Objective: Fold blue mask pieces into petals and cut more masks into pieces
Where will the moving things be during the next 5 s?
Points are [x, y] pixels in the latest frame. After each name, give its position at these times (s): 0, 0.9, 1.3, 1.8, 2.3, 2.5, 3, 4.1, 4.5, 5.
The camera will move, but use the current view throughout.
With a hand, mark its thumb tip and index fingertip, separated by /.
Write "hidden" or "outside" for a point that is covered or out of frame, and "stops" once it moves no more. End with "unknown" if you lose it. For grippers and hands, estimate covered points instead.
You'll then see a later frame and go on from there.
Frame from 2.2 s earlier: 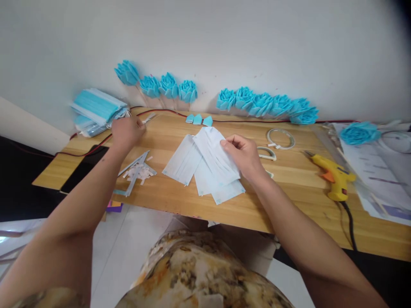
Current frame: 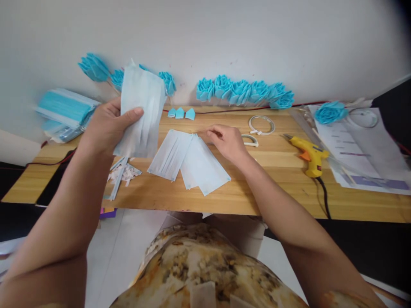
light blue mask piece: [141, 111] [191, 151] [199, 172] [196, 178] stops
light blue mask piece: [170, 155] [170, 155] [170, 155] [173, 135] [194, 130] [196, 127] [196, 137] [186, 129] [192, 134] [195, 138]
white-handled scissors: [246, 142] [246, 142] [246, 142] [246, 142] [246, 142] [246, 142] [246, 142] [254, 125] [224, 108] [221, 120]
left hand: [149, 107]/[144, 104] [192, 167]/[189, 153] [167, 136]/[165, 133] [164, 121]/[162, 124] [187, 110]/[187, 112] [196, 122]/[197, 126] [203, 146]/[196, 145] [194, 132]/[186, 136] [199, 138]/[191, 143] [203, 141]/[199, 145]
right hand: [207, 132]/[203, 135] [206, 128]/[207, 133] [206, 142]/[200, 144] [201, 139]/[193, 137] [201, 131]/[208, 140] [204, 128]/[211, 137] [206, 125]/[210, 135] [244, 131]/[241, 119] [212, 120]/[218, 111] [208, 130]/[210, 122]

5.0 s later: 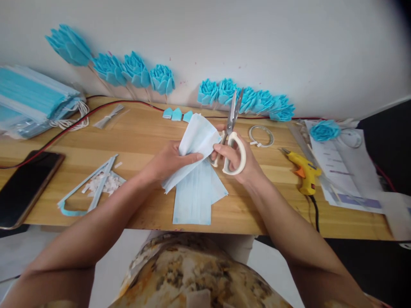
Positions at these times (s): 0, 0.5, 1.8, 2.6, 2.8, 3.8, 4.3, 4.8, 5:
light blue mask piece: [194, 147] [186, 137] [185, 135] [185, 135] [181, 133] [186, 151] [195, 166] [197, 172] [198, 173]
white-handled scissors: [231, 137] [229, 135] [217, 155] [217, 155] [220, 157] [234, 149] stops
left hand: [205, 156]/[198, 157] [196, 144]/[185, 150] [196, 146]/[185, 149] [195, 145]/[186, 148] [191, 140]/[181, 143] [180, 122]/[170, 106] [194, 138]/[192, 139] [196, 145]/[191, 148] [197, 144]/[192, 145]
right hand: [212, 144]/[213, 132] [215, 144]/[222, 133] [207, 166]/[213, 155] [208, 162]/[212, 155] [212, 168]/[213, 154] [195, 147]/[198, 148] [199, 150]/[201, 157] stops

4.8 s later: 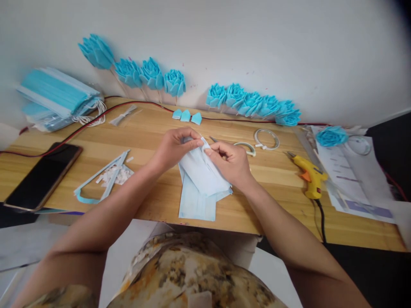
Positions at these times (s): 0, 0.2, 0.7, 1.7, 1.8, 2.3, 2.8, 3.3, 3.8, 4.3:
light blue mask piece: [205, 167] [206, 167] [206, 168] [200, 172] [197, 174] stops
thin white nose wire strip: hidden hidden [205, 143] [174, 118] [183, 127] [211, 145] [212, 145] [130, 111] stops
left hand: [204, 143]/[199, 145] [206, 142]/[201, 142] [210, 147]/[202, 149] [174, 112]/[171, 122] [183, 119]/[178, 129] [211, 153]/[209, 153] [210, 152]/[207, 153] [134, 118]/[130, 120] [126, 109]/[123, 109] [135, 116]/[125, 109]
right hand: [207, 150]/[208, 157] [208, 150]/[209, 157] [207, 150]/[209, 157] [202, 155]/[204, 163] [206, 151]/[204, 157] [215, 140]/[216, 146] [218, 137]/[219, 145] [217, 136]/[216, 143] stops

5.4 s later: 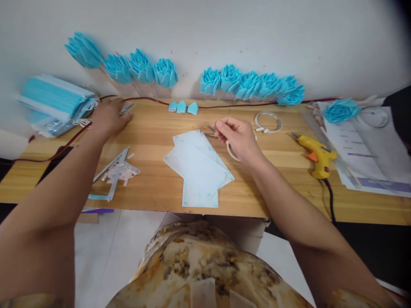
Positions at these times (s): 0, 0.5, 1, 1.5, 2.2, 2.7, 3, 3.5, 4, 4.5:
light blue mask piece: [200, 192] [200, 192] [200, 192] [200, 192] [200, 192] [200, 192] [200, 192] [194, 186] [212, 171] [221, 170]
light blue mask piece: [197, 166] [194, 169] [193, 172] [192, 225] [196, 172] [195, 177] [196, 176] [187, 187] [207, 172] [215, 168]
light blue mask piece: hidden hidden [224, 175] [224, 175] [224, 175] [224, 175] [224, 175] [224, 175] [224, 175] [193, 155]
right hand: [214, 120]/[213, 130] [203, 142]/[202, 147] [190, 144]/[181, 127] [210, 165]/[203, 158] [208, 149]/[208, 152] [208, 150]/[209, 151] [207, 149]/[205, 148] [202, 156]/[203, 156] [224, 159]/[228, 163] [218, 158]/[221, 161]

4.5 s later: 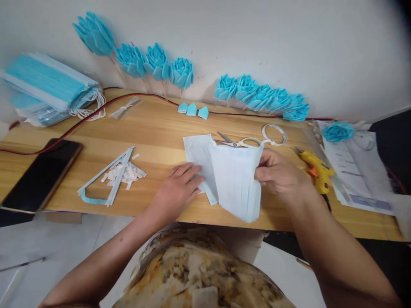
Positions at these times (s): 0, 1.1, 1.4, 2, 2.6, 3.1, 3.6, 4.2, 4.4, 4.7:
light blue mask piece: [236, 181] [215, 173] [213, 175] [208, 177] [205, 169] hidden hidden hidden hidden hidden
light blue mask piece: [236, 181] [215, 175] [213, 175] [210, 176] [207, 169] [200, 146] [205, 134] [176, 133] [180, 138] [191, 139]
light blue mask piece: [202, 161] [191, 153] [190, 154] [190, 154] [188, 174] hidden hidden hidden hidden hidden
white-handled scissors: [241, 143] [241, 143] [241, 143] [241, 143] [241, 143] [241, 143] [241, 143] [243, 148] [247, 153] [255, 149]
left hand: [199, 187]/[204, 180] [199, 187]/[202, 182] [196, 187]/[199, 183] [191, 186]/[196, 185] [182, 178]/[190, 174] [209, 153]/[204, 146] [211, 153]/[206, 147] [190, 144]/[180, 135] [191, 144]/[183, 136] [202, 143]/[194, 137]
right hand: [243, 171]/[238, 172] [208, 146]/[202, 142] [205, 148]/[204, 146] [210, 150]/[215, 148] [203, 145]/[200, 143] [229, 160]/[225, 103] [211, 159]/[210, 135] [245, 155]/[240, 144] [249, 157]/[248, 148] [254, 151]/[253, 144]

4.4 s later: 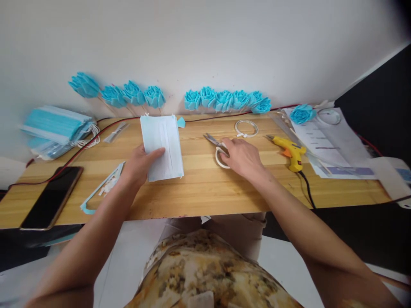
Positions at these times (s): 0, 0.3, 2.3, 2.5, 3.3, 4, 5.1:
light blue mask piece: [162, 147] [171, 146] [174, 161] [174, 161] [174, 161] [172, 158] [188, 142]
white-handled scissors: [220, 148] [225, 144] [229, 144] stops
left hand: [166, 148]/[162, 144] [175, 147]/[171, 144] unknown
right hand: [223, 151]/[222, 144] [224, 145]/[225, 140] [249, 137]/[247, 137] [245, 139]/[245, 140] [188, 138]/[192, 143] [182, 132]/[185, 135] [199, 132]/[200, 144]

